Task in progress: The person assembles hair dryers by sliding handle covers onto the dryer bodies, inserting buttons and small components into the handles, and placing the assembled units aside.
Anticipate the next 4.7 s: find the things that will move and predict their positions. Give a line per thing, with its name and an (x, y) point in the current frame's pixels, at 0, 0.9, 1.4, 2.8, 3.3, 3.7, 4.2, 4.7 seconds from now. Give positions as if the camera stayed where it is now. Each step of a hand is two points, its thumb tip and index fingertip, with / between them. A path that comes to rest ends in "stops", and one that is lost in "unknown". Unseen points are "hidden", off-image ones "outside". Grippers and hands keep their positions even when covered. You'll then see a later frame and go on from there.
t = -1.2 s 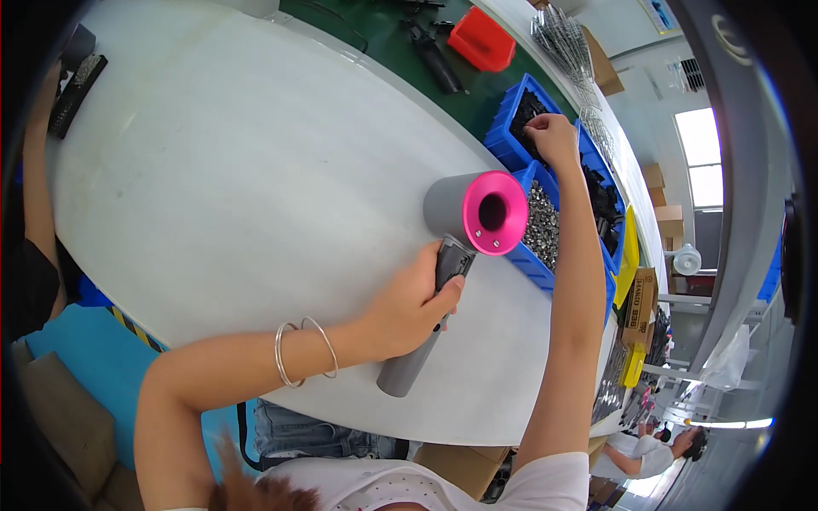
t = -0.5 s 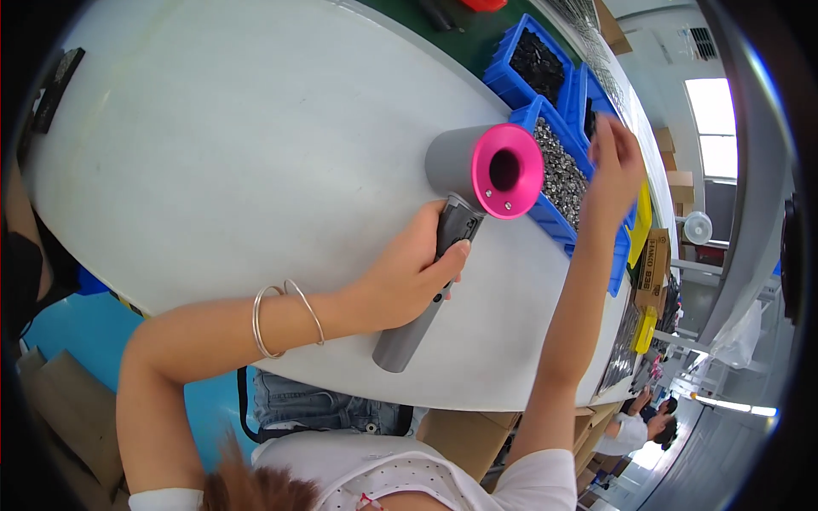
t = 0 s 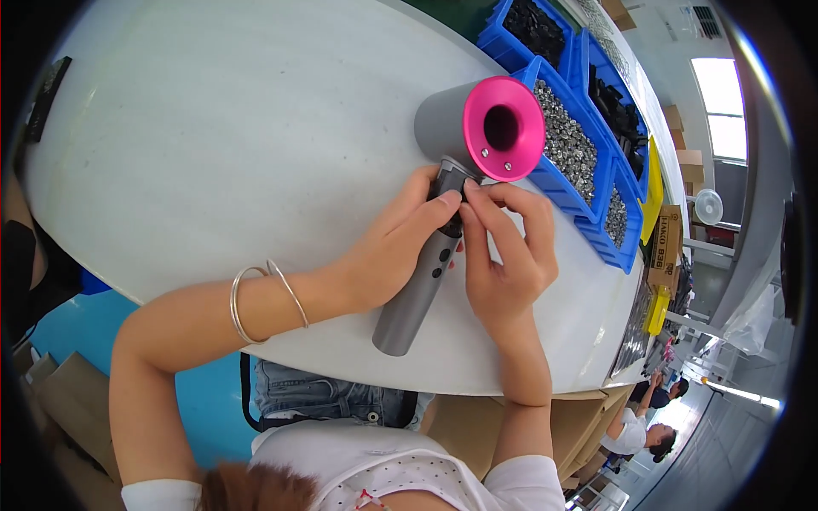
gray hair dryer body with pink ring: (481, 132) (378, 220) (414, 164) (426, 167) (430, 165) (431, 166) (404, 187) (423, 183)
gray tubular handle cover: (414, 294) (421, 323) (414, 271) (397, 284) (396, 282) (421, 284) (416, 308) (439, 296)
round silver button: hidden hidden hidden hidden (439, 229) (438, 234) (437, 243) (435, 252)
left hand: (451, 194)/(465, 188) (351, 187)/(441, 157) (406, 137)/(437, 122) (435, 125)/(450, 122) (440, 122)/(450, 111) (424, 140)/(445, 130) (388, 135)/(427, 132) (390, 127)/(426, 130)
right hand: (470, 208)/(475, 188) (385, 338)/(390, 275) (379, 292)/(409, 232) (427, 252)/(427, 234) (453, 260)/(426, 238) (434, 243)/(430, 213) (408, 246)/(385, 258) (609, 209)/(614, 205)

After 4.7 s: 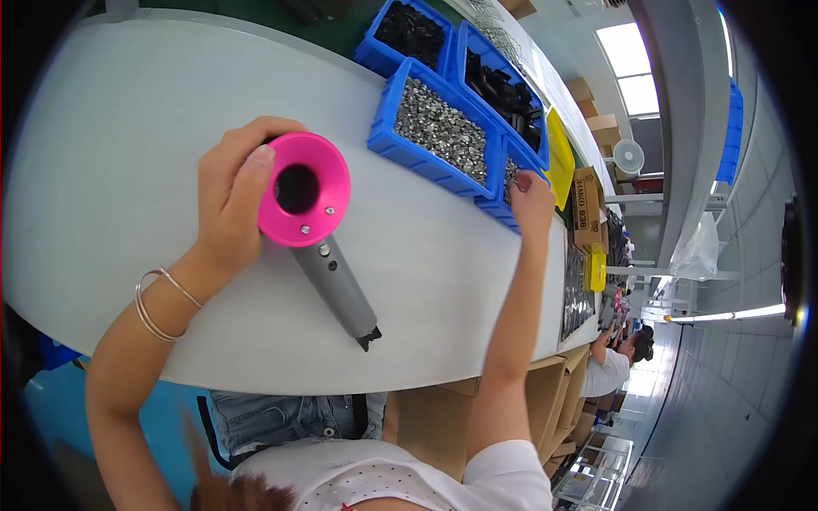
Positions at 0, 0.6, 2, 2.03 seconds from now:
gray tubular handle cover: (337, 289) (328, 286) (327, 273) (332, 273)
round silver button: (325, 250) (323, 250) (336, 251) (343, 252)
left hand: (265, 150)/(299, 146) (287, 122)/(313, 158) (283, 131)/(309, 164) (283, 133)/(308, 164)
right hand: (512, 182)/(516, 176) (506, 199)/(498, 193) (359, 277)/(358, 259) (359, 277)/(358, 260)

